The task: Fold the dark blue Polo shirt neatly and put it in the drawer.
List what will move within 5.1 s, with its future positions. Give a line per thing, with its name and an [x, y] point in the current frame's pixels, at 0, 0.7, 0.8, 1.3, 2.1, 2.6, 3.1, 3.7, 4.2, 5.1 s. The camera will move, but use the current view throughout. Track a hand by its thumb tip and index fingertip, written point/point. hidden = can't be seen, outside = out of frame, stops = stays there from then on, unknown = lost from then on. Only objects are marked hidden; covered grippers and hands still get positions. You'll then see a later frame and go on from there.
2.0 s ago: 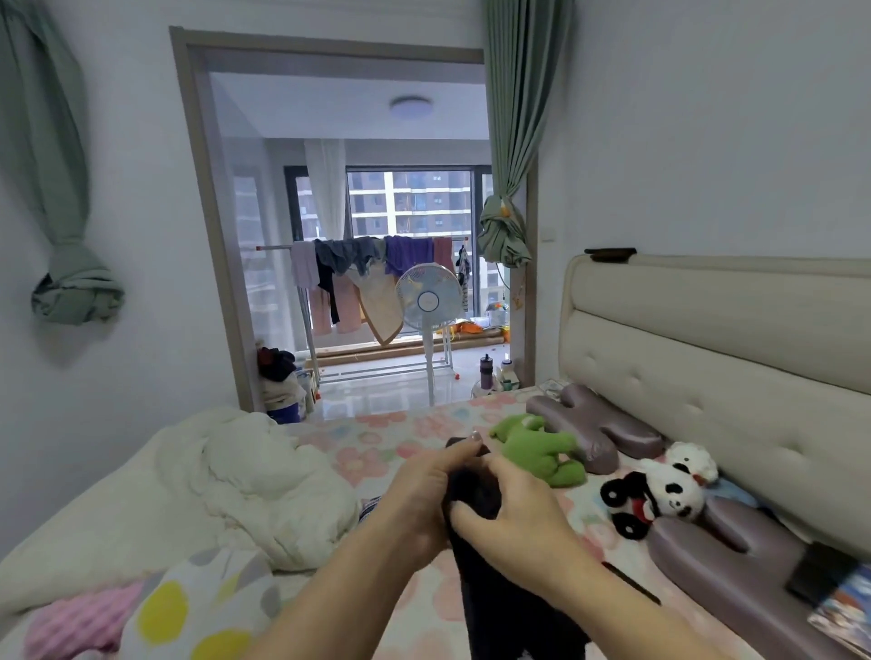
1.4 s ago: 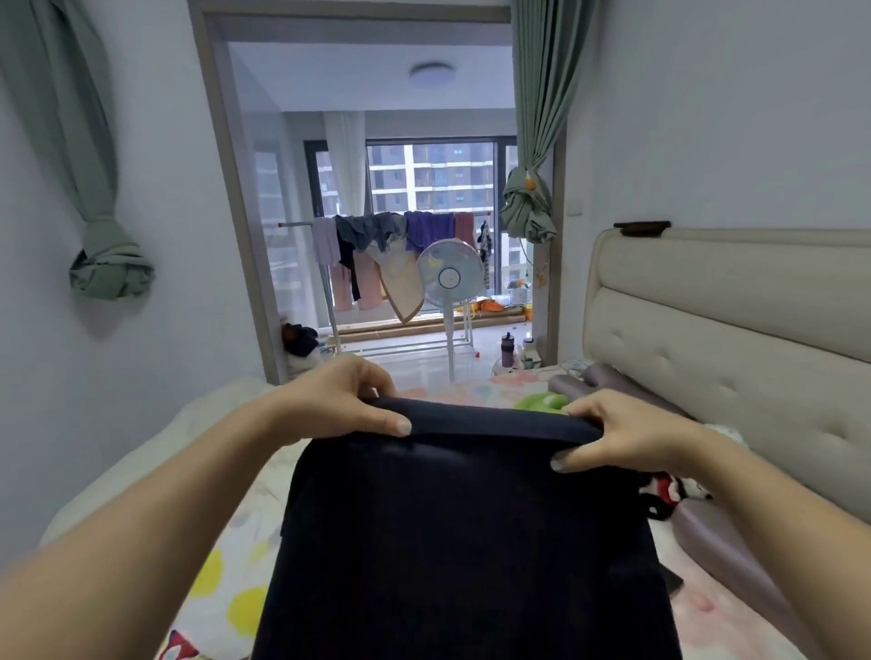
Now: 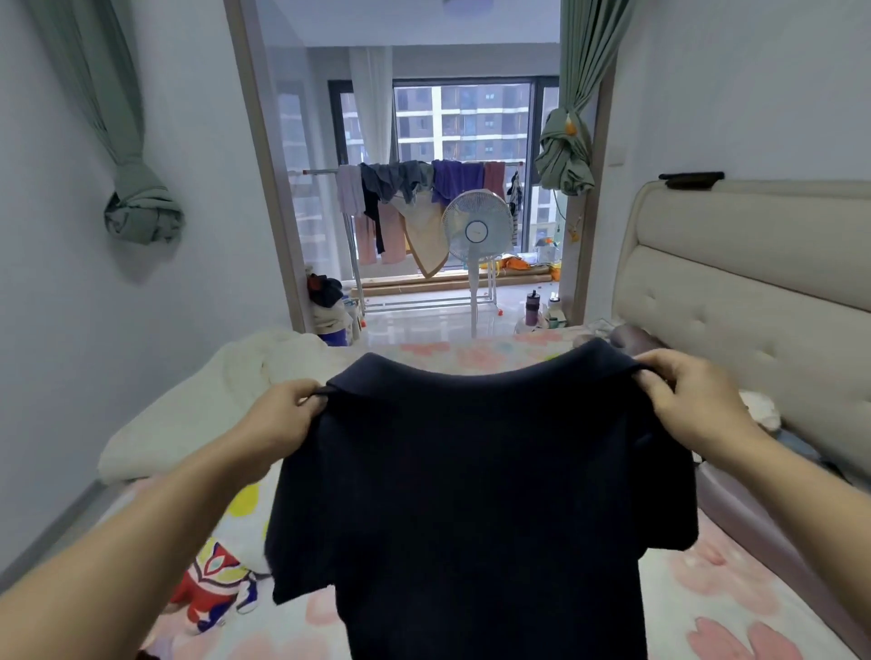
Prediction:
dark blue polo shirt: [483, 524] hidden hidden hidden outside outside outside outside outside outside

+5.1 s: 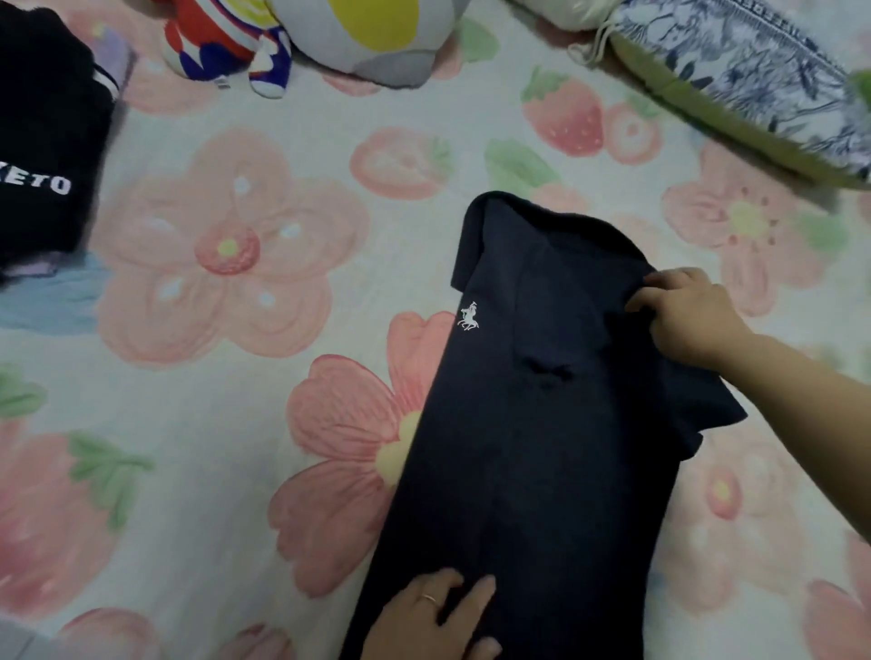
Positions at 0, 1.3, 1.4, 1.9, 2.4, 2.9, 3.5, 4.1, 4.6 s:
dark blue polo shirt: [544, 456] [558, 475] [569, 490] [545, 481] [520, 471] [495, 460] [572, 363] [547, 314] [520, 374]
left hand: [500, 598]/[503, 622] [698, 401]/[676, 376] [728, 421]/[693, 379] unknown
right hand: [656, 321]/[626, 309] [570, 619]/[619, 624] [545, 644]/[605, 641] unknown

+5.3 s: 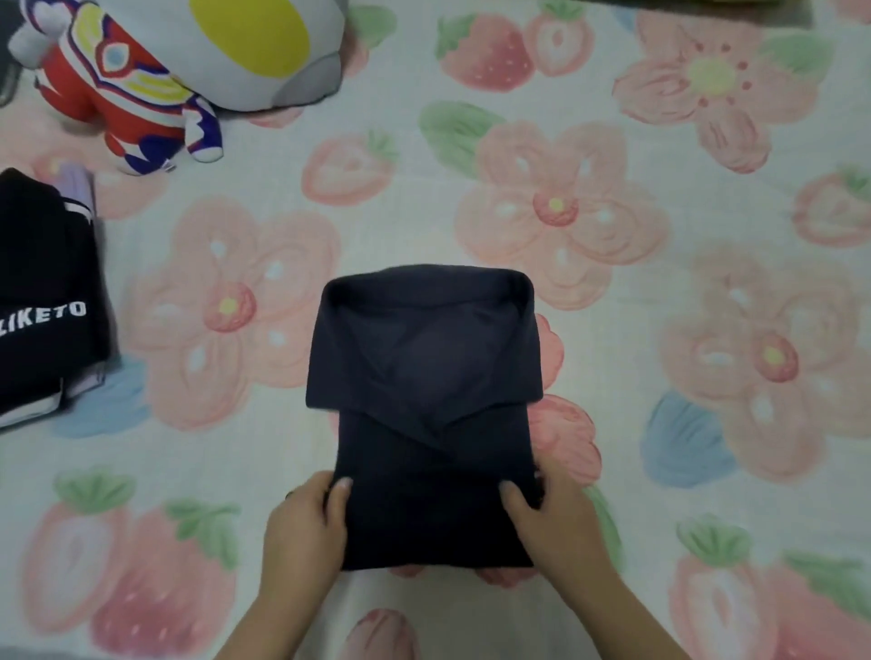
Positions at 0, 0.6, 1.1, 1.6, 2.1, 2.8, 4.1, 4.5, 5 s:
dark blue polo shirt: [430, 419] [428, 413] [433, 410] [427, 409] [431, 413] [429, 440] [430, 457] stops
left hand: [338, 475]/[345, 499] [352, 461]/[352, 501] [323, 464]/[336, 479] [339, 489]/[343, 525] [345, 508]/[352, 526] [324, 415]/[305, 453] [286, 411]/[306, 405] [371, 351]/[363, 309] [332, 336]/[324, 345]
right hand: [502, 479]/[504, 455] [507, 464]/[492, 474] [532, 465]/[534, 484] [499, 497]/[484, 506] [532, 507]/[519, 528] [525, 408]/[526, 408] [527, 393]/[520, 395] [476, 333]/[484, 302] [500, 324]/[516, 340]

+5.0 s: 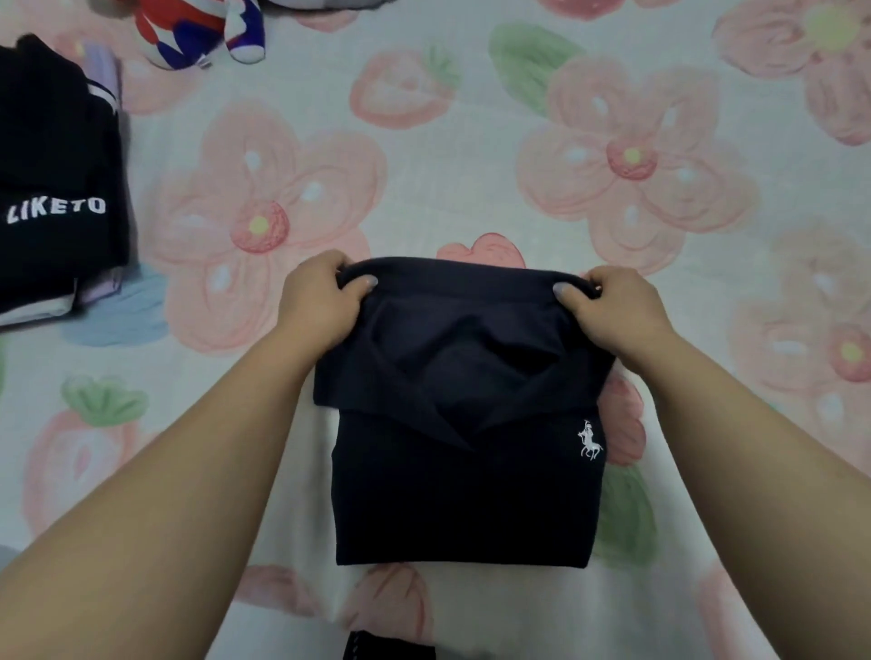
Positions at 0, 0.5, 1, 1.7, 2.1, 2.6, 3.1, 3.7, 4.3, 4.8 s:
black zip-up jacket with white lettering: [44, 174] [44, 174] [44, 174] [44, 174] [44, 174] hidden hidden [165, 139] outside hidden
dark blue polo shirt: [465, 412] [465, 409] [402, 486] outside outside outside outside outside hidden hidden
left hand: [368, 271]/[358, 281] [383, 366]/[383, 394] [270, 465]/[268, 423] outside outside outside outside outside unknown
right hand: [554, 280]/[569, 300] [548, 375]/[535, 377] [496, 414]/[503, 391] outside/[8, 423] outside outside outside/[107, 133] outside/[16, 157] unknown

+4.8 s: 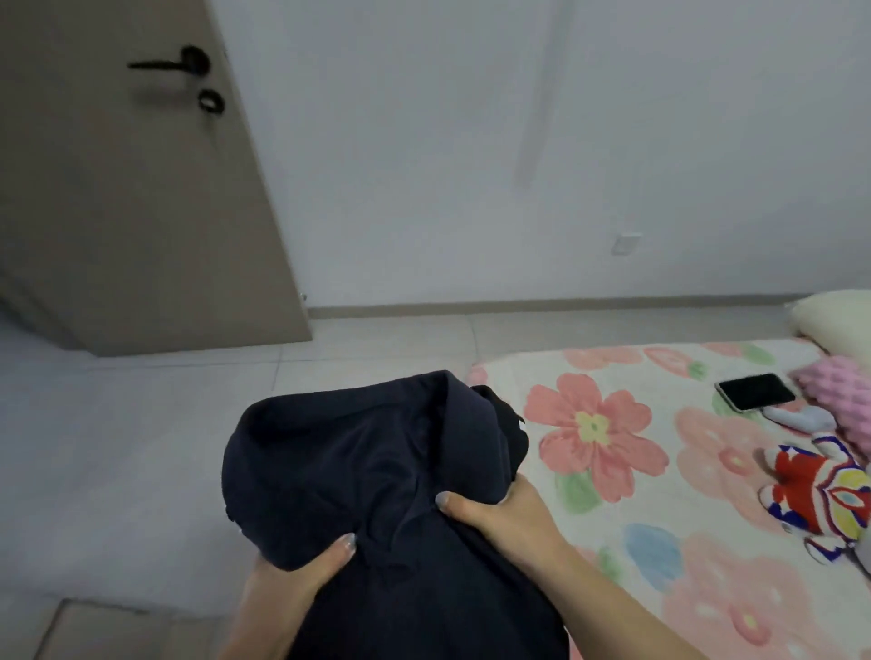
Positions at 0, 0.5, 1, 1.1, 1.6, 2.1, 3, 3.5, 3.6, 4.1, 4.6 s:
black zip-up jacket with white lettering: [509, 429] outside outside outside outside hidden hidden outside outside outside outside
dark blue polo shirt: [401, 524] outside outside outside outside outside outside outside outside outside outside
left hand: [358, 546]/[317, 521] outside unknown
right hand: [435, 502]/[462, 471] outside outside outside outside outside outside outside outside outside outside

